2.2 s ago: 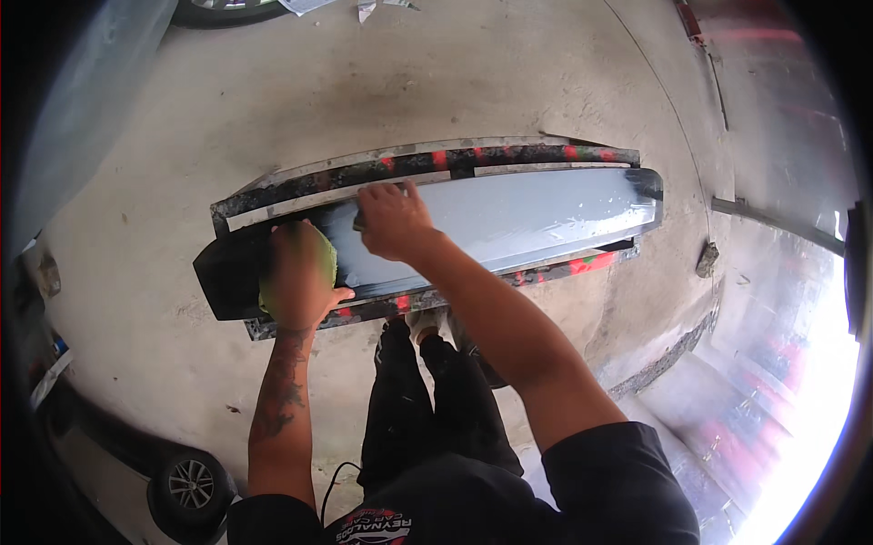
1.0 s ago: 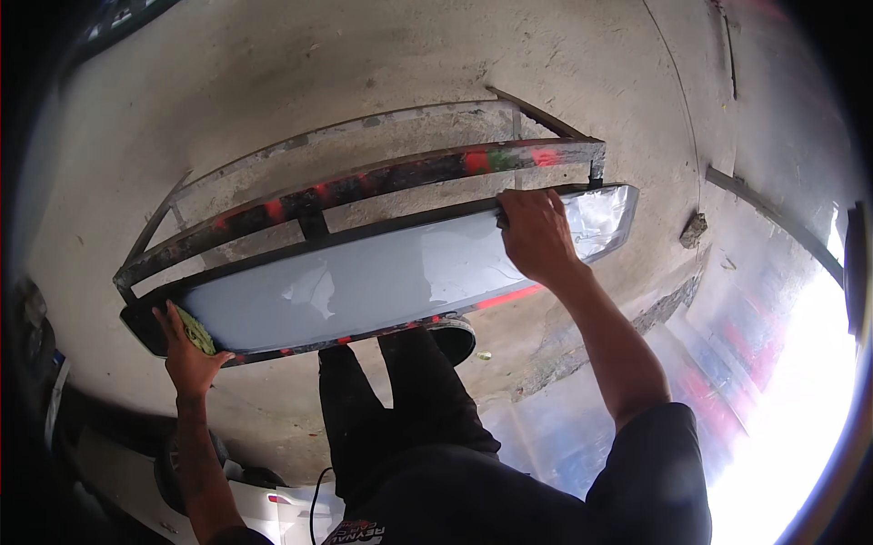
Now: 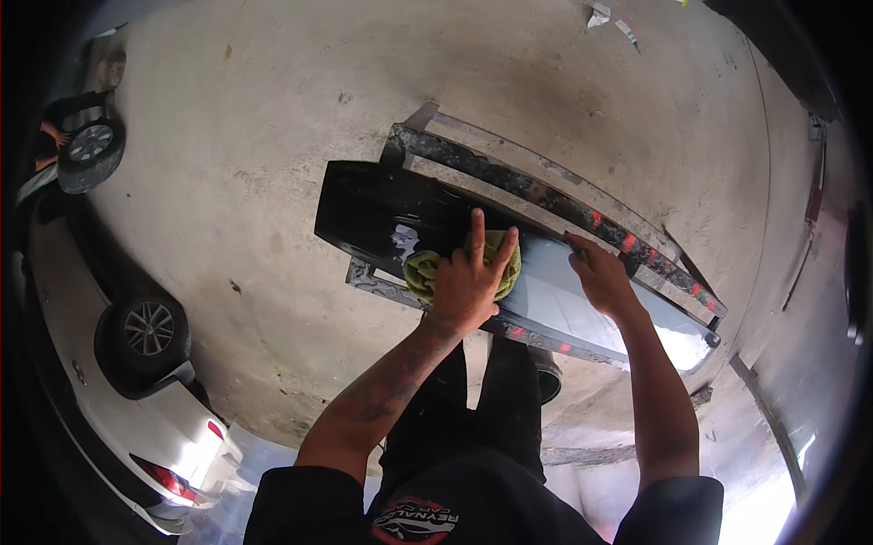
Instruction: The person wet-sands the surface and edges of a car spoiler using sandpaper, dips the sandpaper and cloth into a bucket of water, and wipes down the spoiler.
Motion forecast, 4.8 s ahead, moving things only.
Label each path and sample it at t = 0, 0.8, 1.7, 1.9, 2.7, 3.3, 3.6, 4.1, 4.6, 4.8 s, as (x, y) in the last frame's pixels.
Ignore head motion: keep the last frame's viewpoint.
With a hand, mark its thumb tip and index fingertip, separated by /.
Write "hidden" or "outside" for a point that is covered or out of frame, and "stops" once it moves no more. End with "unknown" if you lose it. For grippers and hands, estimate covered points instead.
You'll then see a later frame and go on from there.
green cloth: (461, 270) (468, 271) (469, 269) (460, 276) (469, 261) (594, 313) stops
dark sandpaper piece: (574, 247) (356, 171) (562, 222) (469, 179) (676, 305) (679, 304) (681, 308) (700, 324) (704, 328) (711, 334)
left hand: (488, 301)/(511, 225) (525, 243)/(521, 211) (503, 284)/(528, 231) (502, 293)/(523, 242) (480, 300)/(500, 216) (585, 335)/(634, 296) (581, 335)/(633, 288) (575, 336)/(626, 285) stops
right hand: (552, 248)/(554, 228) (361, 185)/(360, 148) (565, 229)/(572, 221) (493, 205)/(492, 187) (678, 318)/(677, 301) (676, 319)/(679, 305) (676, 323)/(677, 311) (702, 337)/(703, 327) (706, 336)/(703, 325) (714, 340)/(712, 333)

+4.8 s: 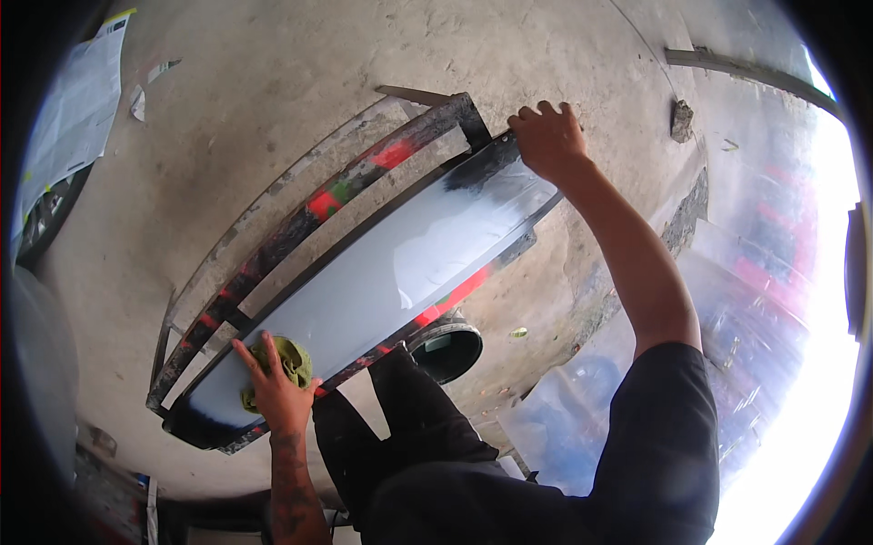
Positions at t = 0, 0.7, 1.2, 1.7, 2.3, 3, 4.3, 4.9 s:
dark sandpaper piece: (517, 129) (451, 165) (490, 145) (520, 142) (508, 130) (523, 129) (550, 125) (547, 142)
right hand: (528, 131)/(520, 124) (464, 162)/(450, 161) (501, 150)/(486, 136) (515, 160)/(498, 130) (525, 123)/(510, 119) (536, 127)/(519, 119) (556, 127)/(551, 119) (553, 141)/(550, 126)

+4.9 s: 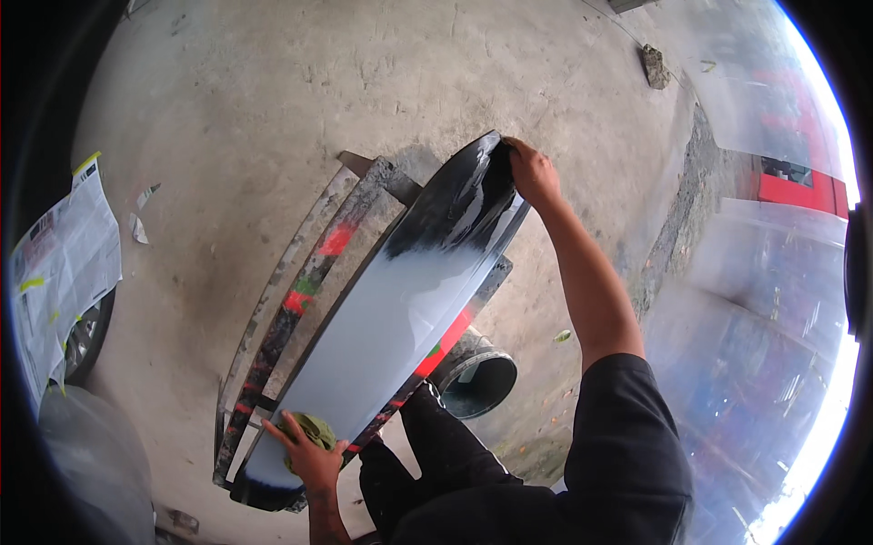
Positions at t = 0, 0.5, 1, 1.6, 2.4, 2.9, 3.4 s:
dark sandpaper piece: (506, 157) (525, 182) (503, 150) (529, 174) (504, 142) (506, 158) (495, 143)
right hand: (511, 153)/(505, 138) (534, 161)/(527, 156) (510, 136)/(506, 133) (536, 151)/(533, 148) (502, 128)/(498, 124) (517, 144)/(512, 140) (491, 124)/(482, 124)

